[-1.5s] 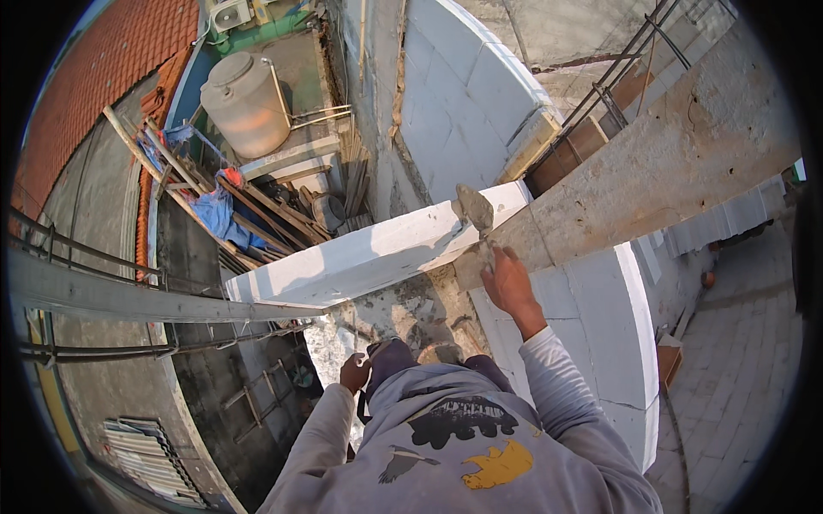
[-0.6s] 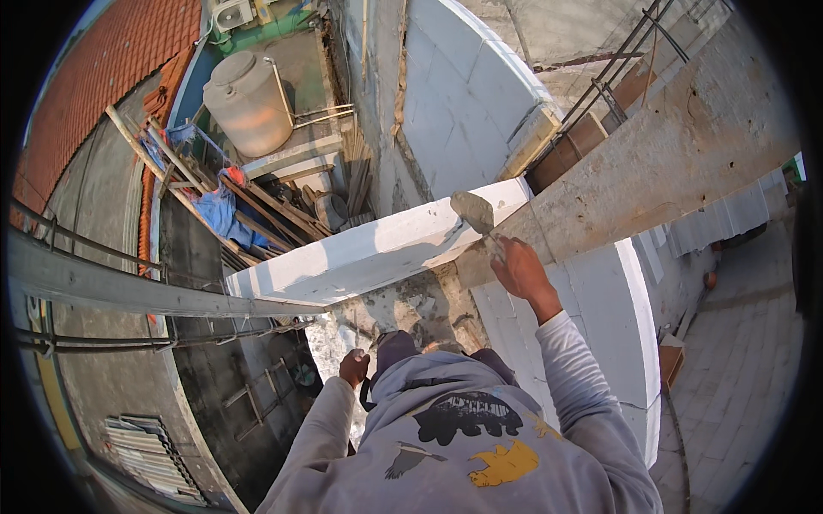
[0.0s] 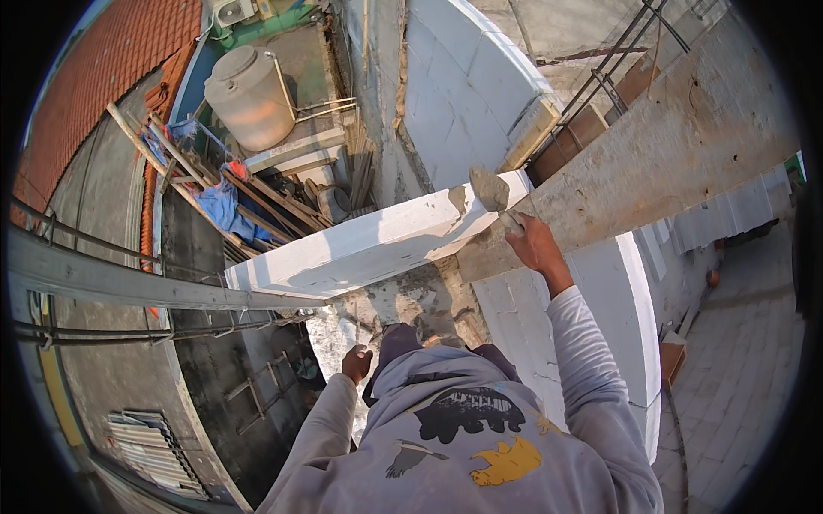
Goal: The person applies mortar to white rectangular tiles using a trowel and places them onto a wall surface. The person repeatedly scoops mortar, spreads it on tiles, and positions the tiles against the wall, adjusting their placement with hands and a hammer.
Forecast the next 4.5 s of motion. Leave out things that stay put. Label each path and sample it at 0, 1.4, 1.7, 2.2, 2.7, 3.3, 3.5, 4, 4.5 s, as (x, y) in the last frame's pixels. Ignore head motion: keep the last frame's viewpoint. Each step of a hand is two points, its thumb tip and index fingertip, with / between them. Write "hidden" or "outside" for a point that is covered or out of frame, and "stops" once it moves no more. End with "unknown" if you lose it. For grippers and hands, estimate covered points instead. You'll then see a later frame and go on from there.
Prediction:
mortar trowel with wooden handle: (494, 197) (446, 364) (445, 367) hidden hidden hidden hidden hidden hidden
thin white string line: hidden hidden hidden (517, 190) (541, 192) (539, 198) (539, 196) (528, 173) (539, 244)
left hand: (371, 352)/(364, 347) (411, 438)/(399, 430) (427, 430)/(416, 423) (523, 196)/(521, 194) (530, 197)/(534, 197) (527, 197)/(528, 200) (528, 197)/(529, 199) (528, 174)/(523, 167) (536, 253)/(529, 244)
right hand: (508, 236)/(511, 215) (444, 375)/(446, 375) (456, 384)/(458, 383) (523, 397)/(523, 394) (513, 416)/(510, 414) (513, 393)/(514, 389) (512, 392)/(514, 386) (528, 362)/(527, 356) (535, 259)/(535, 234)

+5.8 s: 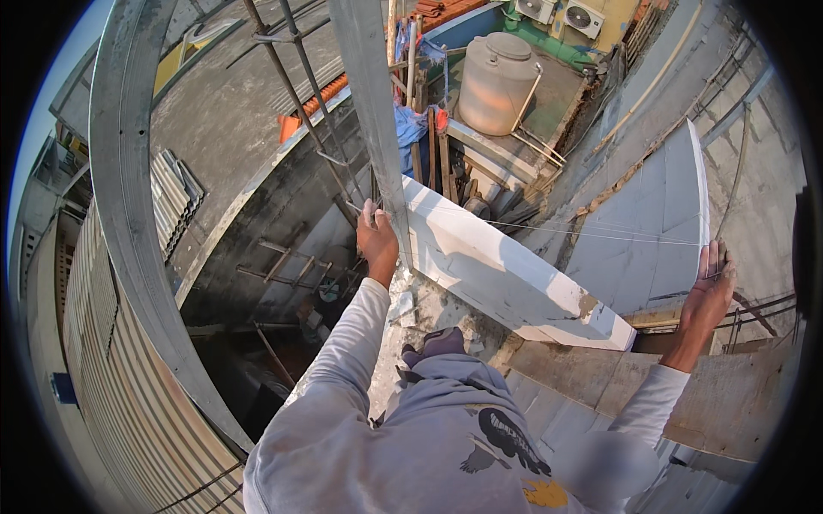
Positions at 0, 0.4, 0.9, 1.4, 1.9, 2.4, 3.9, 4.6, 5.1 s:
thin white string line: (566, 233) (534, 213) (468, 206) (411, 194) (407, 188) (433, 251) (442, 165) hidden hidden
left hand: (377, 210)/(371, 202) (359, 191)/(373, 190) (366, 230)/(374, 225) (362, 207)/(369, 200) (378, 190)/(380, 185) (397, 244)/(408, 245) (293, 427)/(294, 426) (286, 427)/(285, 426) (311, 386)/(310, 384)
right hand: (730, 262)/(724, 249) (660, 181)/(653, 174) (552, 187)/(544, 188) (432, 185)/(427, 181) (411, 196)/(409, 187) (434, 247)/(433, 248) (430, 173)/(426, 172) (501, 347)/(497, 340) (447, 471)/(445, 468)

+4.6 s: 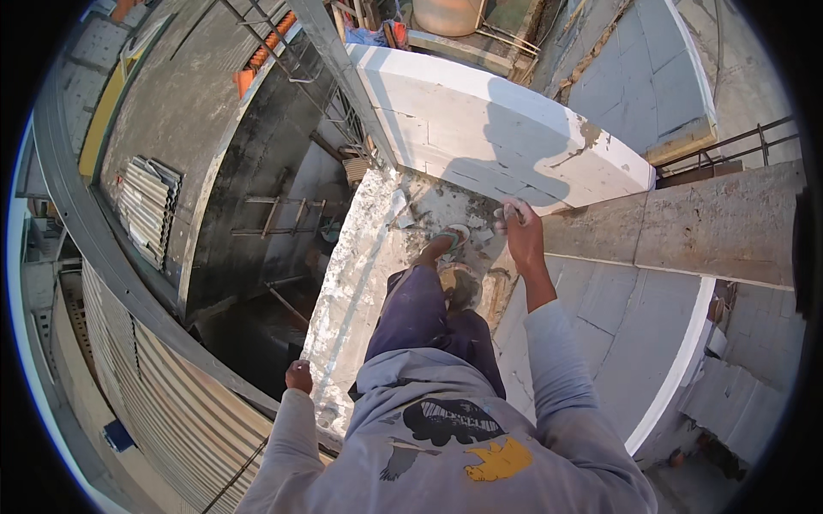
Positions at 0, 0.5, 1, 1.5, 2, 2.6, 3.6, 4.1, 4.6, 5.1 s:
left hand: (303, 366)/(303, 365) (314, 309)/(314, 308) (372, 275)/(362, 256) (432, 285)/(428, 272) (433, 287)/(427, 272) (431, 273)/(432, 273) (403, 339)/(406, 332) (402, 442)/(402, 434) (517, 446)/(514, 440) (584, 455)/(581, 450)
right hand: (506, 201)/(500, 197) (483, 376)/(480, 374) (436, 320)/(448, 319) (450, 317)/(456, 317) (457, 331)/(471, 327) (453, 408)/(456, 408) (469, 489)/(464, 487) outside/(502, 512) (594, 499)/(594, 497) (655, 443)/(655, 442)

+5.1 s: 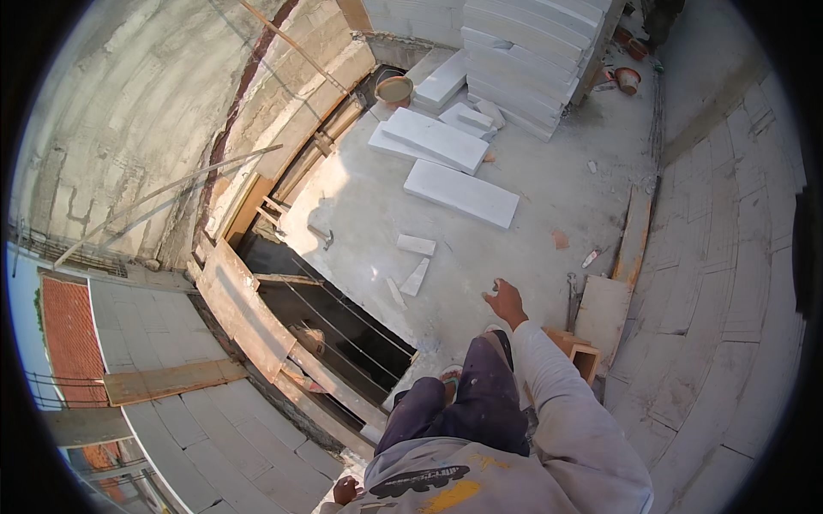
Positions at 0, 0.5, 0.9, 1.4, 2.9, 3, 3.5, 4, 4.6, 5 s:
white rectangular block: (462, 194) (462, 194) (449, 204) (440, 207) (433, 292) (424, 334) (373, 478) outside outside outside
left hand: (358, 472)/(358, 468) (404, 404)/(403, 409) (426, 398)/(427, 407) (463, 435)/(466, 442) (550, 434)/(549, 429) (528, 461)/(527, 457) outside outside outside outside
right hand: (484, 296)/(495, 283) (474, 208)/(481, 192) (476, 214)/(482, 200) (472, 222)/(475, 210) (465, 277)/(445, 259) (453, 313)/(430, 295) (398, 461)/(371, 446) outside outside outside/(279, 510)

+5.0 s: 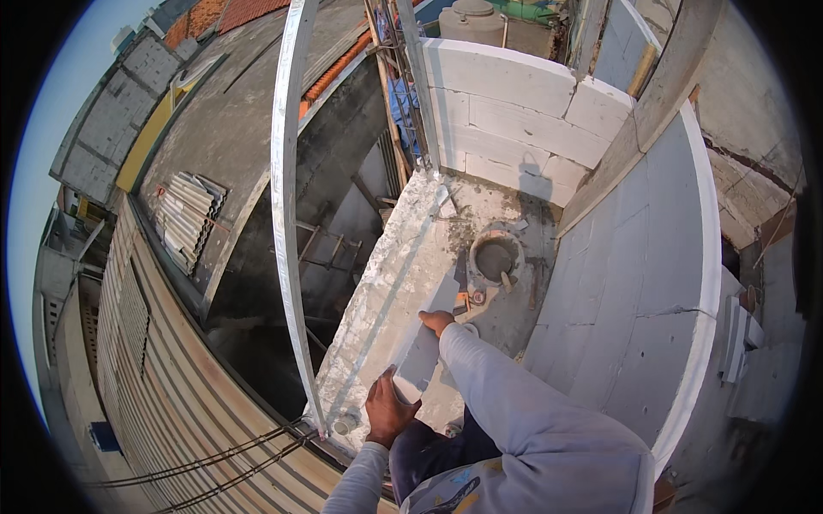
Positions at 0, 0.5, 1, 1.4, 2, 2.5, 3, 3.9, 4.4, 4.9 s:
mortar trowel with wooden handle: (503, 275) (499, 275) (495, 277) (496, 281) (448, 291) (447, 264) (428, 276) (495, 273) (474, 282) (455, 270)
white rectangular block: (426, 341) (423, 257) (418, 262) (404, 280) (384, 293) (387, 296) (391, 289) stops
left hand: (416, 399)/(390, 367) (409, 292)/(394, 267) (398, 294)/(383, 276) (379, 318)/(366, 291) (350, 322)/(334, 299) (353, 336)/(343, 308) (368, 324)/(355, 301) (366, 326)/(353, 299) (372, 319)/(358, 292) (372, 318)/(358, 292)
right hand: (415, 311)/(426, 318) (486, 288)/(495, 285) (493, 291)/(505, 287) (501, 311)/(503, 308) (449, 320)/(453, 307) (463, 269)/(465, 277) (450, 281)/(448, 290) (504, 284)/(507, 279) (489, 298)/(492, 289) (464, 291)/(465, 281)

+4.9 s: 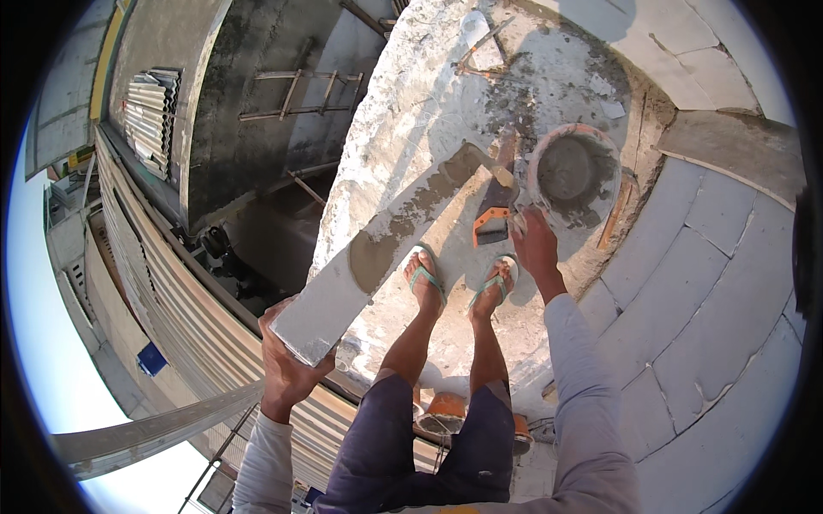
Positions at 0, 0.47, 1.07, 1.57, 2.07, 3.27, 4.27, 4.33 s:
mortar trowel with wooden handle: (505, 188) (415, 227) (362, 359) (259, 403) (488, 155) (599, 244) (633, 280) (633, 280)
white rectangular block: (374, 257) (374, 257) (368, 249) (369, 254) (370, 241) (373, 238) (324, 447) (329, 456)
left hand: (333, 352)/(297, 303) (345, 341)/(306, 294) (344, 331)/(301, 282) (352, 329)/(307, 280) (327, 341)/(287, 294) (349, 329)/(296, 283) outside/(223, 472) outside/(231, 477)
right hand: (515, 229)/(520, 209) (479, 277)/(483, 248) (450, 353)/(449, 327) (423, 394)/(419, 359) (493, 214)/(503, 193) (557, 271)/(572, 252) (419, 395)/(443, 381) (430, 410)/(446, 396)

